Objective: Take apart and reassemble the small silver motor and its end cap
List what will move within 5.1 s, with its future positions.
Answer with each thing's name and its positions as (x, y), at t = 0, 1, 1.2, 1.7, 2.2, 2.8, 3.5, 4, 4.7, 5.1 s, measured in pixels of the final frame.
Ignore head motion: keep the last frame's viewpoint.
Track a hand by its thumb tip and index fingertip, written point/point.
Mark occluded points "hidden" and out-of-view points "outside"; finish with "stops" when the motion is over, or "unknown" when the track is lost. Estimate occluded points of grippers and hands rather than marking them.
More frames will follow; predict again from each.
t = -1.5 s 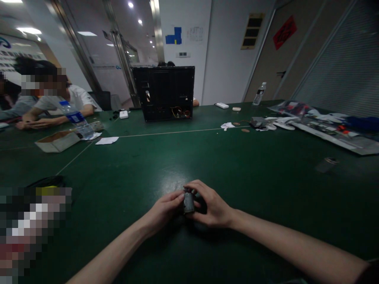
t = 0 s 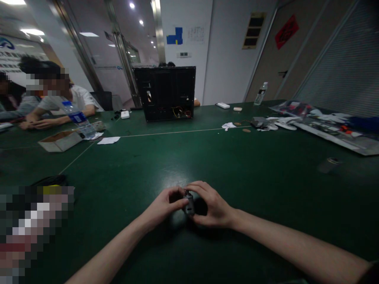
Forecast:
small gray cylindrical motor: (189, 205) (190, 207) (189, 207) (190, 207) (190, 207) (187, 204) (182, 199) (186, 198) (182, 198) (179, 201)
tiny metal gear cap: hidden hidden hidden hidden hidden hidden (183, 194) (188, 194) (190, 198) hidden
left hand: (190, 202)/(188, 198) (189, 202)/(193, 198) (191, 202)/(190, 200) (190, 203)/(192, 197) (188, 204)/(193, 197) (188, 203)/(189, 196) (185, 202)/(183, 195) (188, 204)/(187, 196) (184, 205)/(184, 196) (185, 214)/(184, 187)
right hand: (194, 215)/(185, 191) (194, 217)/(185, 192) (194, 218)/(185, 192) (194, 216)/(185, 192) (194, 217)/(184, 192) (192, 213)/(183, 192) (195, 200)/(181, 191) (193, 193)/(189, 191) (193, 201)/(188, 194) (183, 210)/(178, 194)

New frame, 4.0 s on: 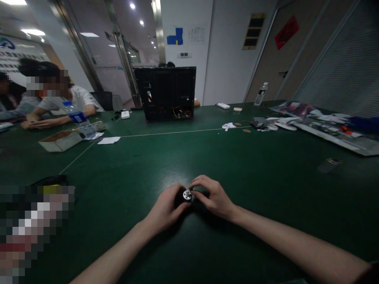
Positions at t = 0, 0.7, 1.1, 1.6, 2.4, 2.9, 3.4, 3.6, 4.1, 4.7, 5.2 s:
small gray cylindrical motor: (187, 197) (183, 197) (180, 201) (195, 181) (309, 154) (301, 157) stops
tiny metal gear cap: (189, 193) (191, 198) hidden hidden (196, 198) (196, 198) (196, 198) (194, 196) (189, 191) stops
left hand: (189, 203)/(189, 196) (185, 204)/(185, 196) (186, 213)/(185, 187) (194, 214)/(188, 184) (194, 214)/(188, 184) (193, 215)/(188, 185) stops
right hand: (195, 192)/(190, 191) (194, 201)/(189, 193) (185, 210)/(179, 194) (193, 185)/(191, 180) (298, 153)/(303, 153) (291, 152)/(306, 147) (206, 179)/(202, 172) (194, 203)/(190, 196) (193, 192)/(188, 190) (192, 187)/(190, 191) (192, 190)/(189, 190)

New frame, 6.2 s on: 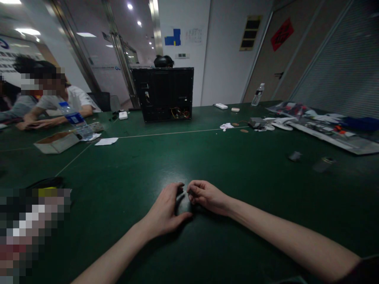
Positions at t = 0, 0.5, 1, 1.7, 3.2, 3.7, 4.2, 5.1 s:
silver cylindrical motor: (323, 164) (323, 164) (323, 164) (323, 164) hidden hidden (327, 156) (187, 196)
tiny metal gear cap: (189, 192) (190, 190) (188, 188) (286, 145) hidden hidden hidden hidden
right hand: (191, 187)/(189, 192) (190, 186)/(189, 191) (190, 192)/(188, 187) (289, 146)/(287, 143) unknown

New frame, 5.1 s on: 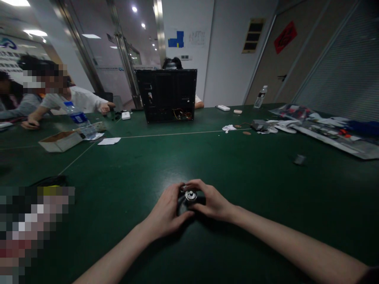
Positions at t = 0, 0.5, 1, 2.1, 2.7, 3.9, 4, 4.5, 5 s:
left hand: (190, 213)/(188, 187) (191, 215)/(187, 185) (190, 218)/(187, 183) (192, 213)/(187, 185) (190, 205)/(185, 187) (191, 213)/(186, 192) (189, 210)/(186, 190) (184, 208)/(185, 187) (187, 205)/(186, 187)
right hand: (192, 208)/(186, 187) (196, 209)/(187, 187) (191, 205)/(187, 186) (194, 214)/(185, 186) (194, 215)/(186, 185) (194, 215)/(185, 187) (195, 217)/(185, 186) (192, 214)/(186, 184) (194, 212)/(186, 183)

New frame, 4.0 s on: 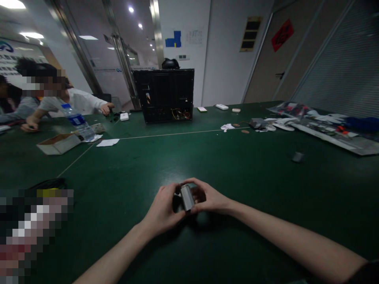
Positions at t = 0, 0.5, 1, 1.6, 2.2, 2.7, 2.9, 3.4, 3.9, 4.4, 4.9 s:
left hand: (187, 210)/(184, 190) (182, 207)/(183, 187) (185, 204)/(184, 186) (182, 208)/(184, 188) (186, 203)/(184, 185) (185, 206)/(184, 187) (184, 207)/(185, 186) (180, 194)/(184, 191) (183, 203)/(183, 192) (186, 207)/(187, 196) (185, 206)/(187, 195)
right hand: (193, 216)/(183, 186) (189, 213)/(184, 183) (192, 211)/(184, 182) (193, 215)/(184, 183) (191, 211)/(184, 182) (193, 214)/(185, 182) (193, 215)/(185, 182) (188, 216)/(184, 183) (190, 203)/(184, 192) (190, 194)/(189, 195) (191, 193)/(187, 192)

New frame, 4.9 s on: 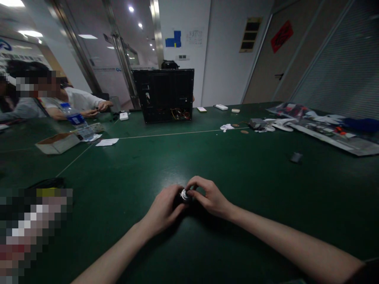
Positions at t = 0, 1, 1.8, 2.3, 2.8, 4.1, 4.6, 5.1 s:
silver cylindrical motor: (185, 196) (181, 192) (269, 130) (332, 159) hidden (316, 164) stops
left hand: (184, 206)/(186, 195) (182, 201)/(181, 189) (186, 208)/(181, 186) (187, 209)/(182, 187) stops
right hand: (190, 193)/(187, 191) (193, 199)/(189, 192) (256, 139)/(262, 133) (316, 158)/(329, 158) (291, 144)/(315, 135) (192, 191)/(190, 189) (192, 194)/(192, 190) (193, 194)/(188, 189)

